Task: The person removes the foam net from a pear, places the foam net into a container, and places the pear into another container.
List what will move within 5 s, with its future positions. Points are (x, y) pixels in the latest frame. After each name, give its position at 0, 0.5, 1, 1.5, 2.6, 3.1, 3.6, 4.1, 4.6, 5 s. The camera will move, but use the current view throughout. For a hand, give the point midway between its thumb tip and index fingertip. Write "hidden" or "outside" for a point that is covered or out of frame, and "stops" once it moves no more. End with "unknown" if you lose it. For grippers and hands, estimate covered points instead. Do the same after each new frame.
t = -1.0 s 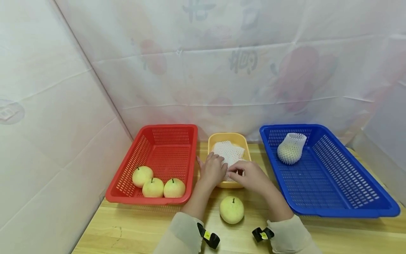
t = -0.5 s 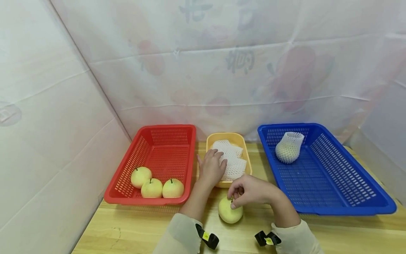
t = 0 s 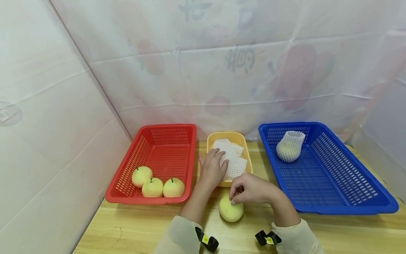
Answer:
yellow pear: (231, 209) (233, 200) (231, 193) (228, 194) (192, 163) (183, 160) (181, 161) (181, 160) (170, 155) (175, 162)
left hand: (230, 157) (232, 165) (235, 180) (238, 188) (194, 154) (186, 154) (187, 155) (187, 156) (176, 152) (181, 161)
right hand: (234, 205) (236, 195) (234, 187) (230, 185) (194, 165) (186, 161) (186, 163) (186, 164) (185, 169) (185, 177)

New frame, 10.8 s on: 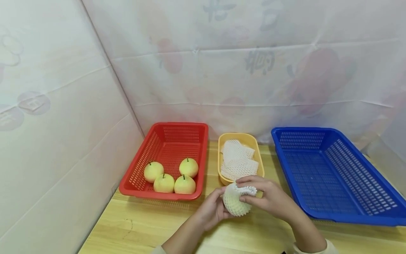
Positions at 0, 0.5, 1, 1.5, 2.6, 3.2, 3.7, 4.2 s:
yellow pear: (237, 201) (236, 208) (233, 211) stops
white foam net sleeve: (239, 198) (236, 204) (233, 205) stops
left hand: (236, 190) (231, 194) (234, 192) (236, 199) stops
right hand: (242, 195) (237, 202) (234, 199) (237, 202) (242, 205) stops

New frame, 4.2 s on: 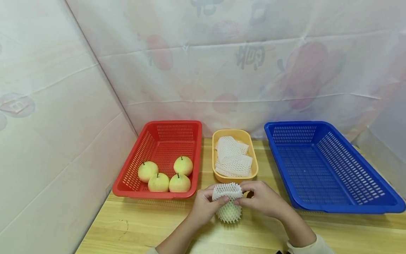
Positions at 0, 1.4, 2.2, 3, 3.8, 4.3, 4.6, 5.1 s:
white foam net sleeve: (228, 201) (229, 196) (229, 185) (226, 170) (230, 157) (235, 158) stops
left hand: (232, 198) (232, 194) (230, 192) (226, 174) (223, 159) (221, 155) (233, 162) (238, 169)
right hand: (236, 203) (238, 199) (240, 186) (241, 168) (249, 150) (253, 148) (249, 153) (248, 159)

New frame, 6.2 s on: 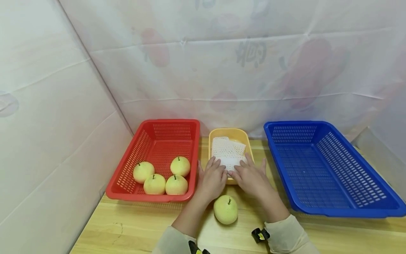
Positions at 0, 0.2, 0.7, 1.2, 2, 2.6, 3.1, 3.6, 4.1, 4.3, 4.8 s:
yellow pear: (226, 210) (226, 210) (226, 210) (226, 210) (225, 209) (231, 192) (232, 185) (227, 180) (220, 171) (218, 168) (203, 160)
white foam net sleeve: (231, 164) (231, 165) (231, 167) (235, 166) (234, 173) stops
left hand: (229, 171) (229, 171) (230, 171) (233, 171) (233, 172) (235, 175) (239, 181) (232, 174) (220, 163) (216, 160) (203, 156)
right hand: (235, 172) (235, 172) (235, 171) (235, 181) (230, 205) (235, 186) (237, 181) (235, 172) (223, 169) (220, 167) (203, 163)

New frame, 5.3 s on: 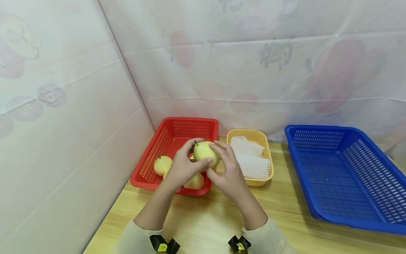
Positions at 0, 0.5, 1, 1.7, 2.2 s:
yellow pear: (207, 155) (191, 145) (182, 149) (182, 157) (182, 158)
left hand: (212, 151) (198, 145) (187, 147) (186, 156) (186, 157)
right hand: (210, 157) (208, 160) (206, 170) stops

